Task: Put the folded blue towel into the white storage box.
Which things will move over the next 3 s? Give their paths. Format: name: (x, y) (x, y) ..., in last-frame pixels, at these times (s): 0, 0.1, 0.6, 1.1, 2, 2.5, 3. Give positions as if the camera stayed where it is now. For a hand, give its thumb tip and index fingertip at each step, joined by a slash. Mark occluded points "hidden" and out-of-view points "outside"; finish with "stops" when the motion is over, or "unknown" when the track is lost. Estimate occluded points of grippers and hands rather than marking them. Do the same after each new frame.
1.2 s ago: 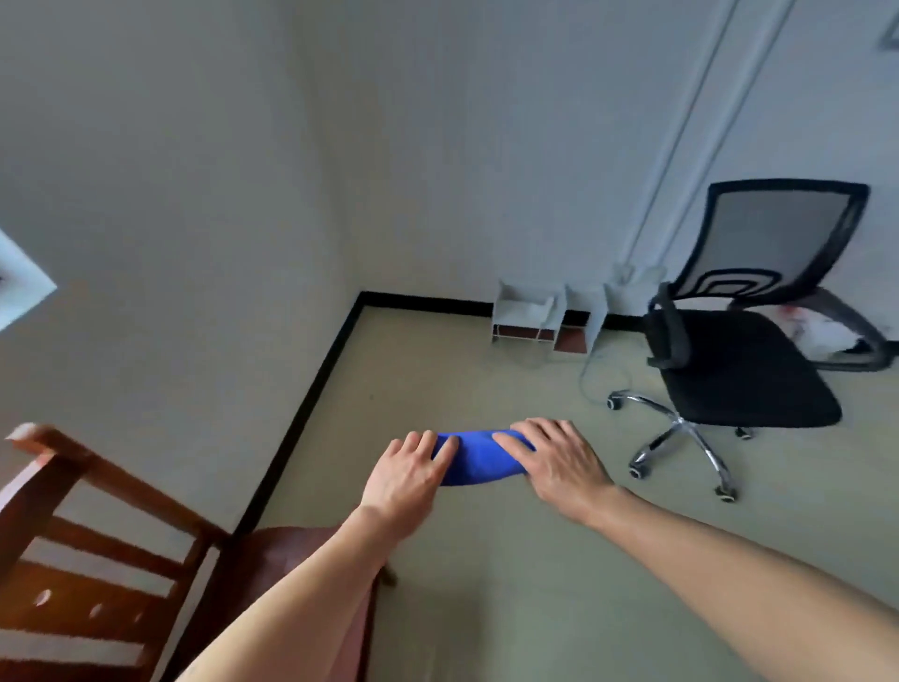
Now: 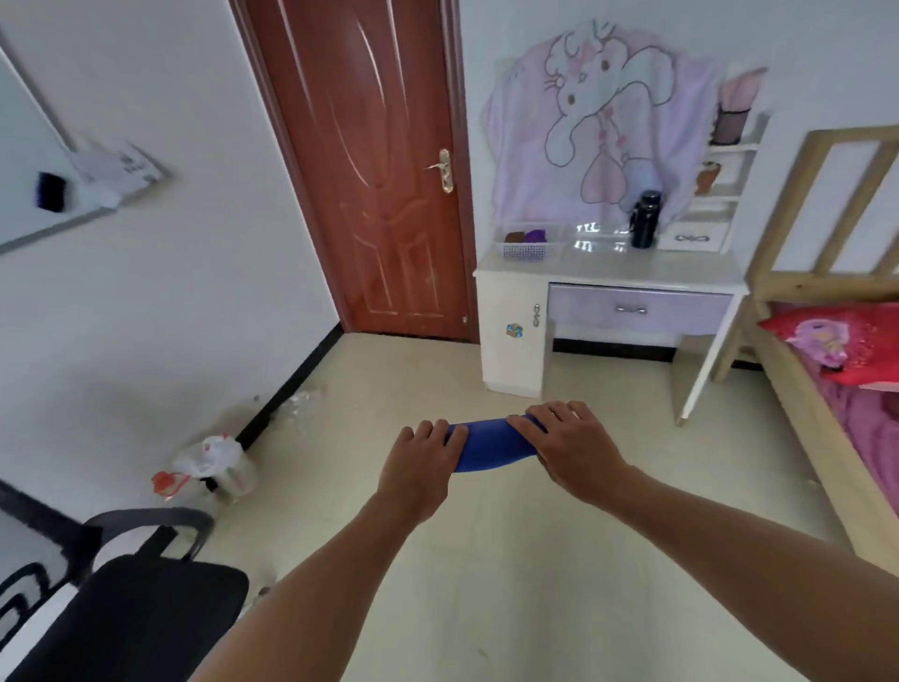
folded blue towel: (493, 443) (520, 413) (579, 299) (552, 240) (557, 212) (559, 238) (556, 239)
left hand: (438, 468)/(457, 427) (468, 429)/(487, 396) (546, 306)/(557, 287) (527, 247)/(535, 232) (545, 224)/(543, 221) (555, 245)/(549, 246) (558, 244)/(555, 250)
right hand: (556, 464)/(530, 430) (577, 435)/(555, 403) (617, 313)/(603, 293) (578, 248)/(569, 233) (565, 201)/(561, 196) (560, 226)/(555, 226) (561, 237)/(553, 236)

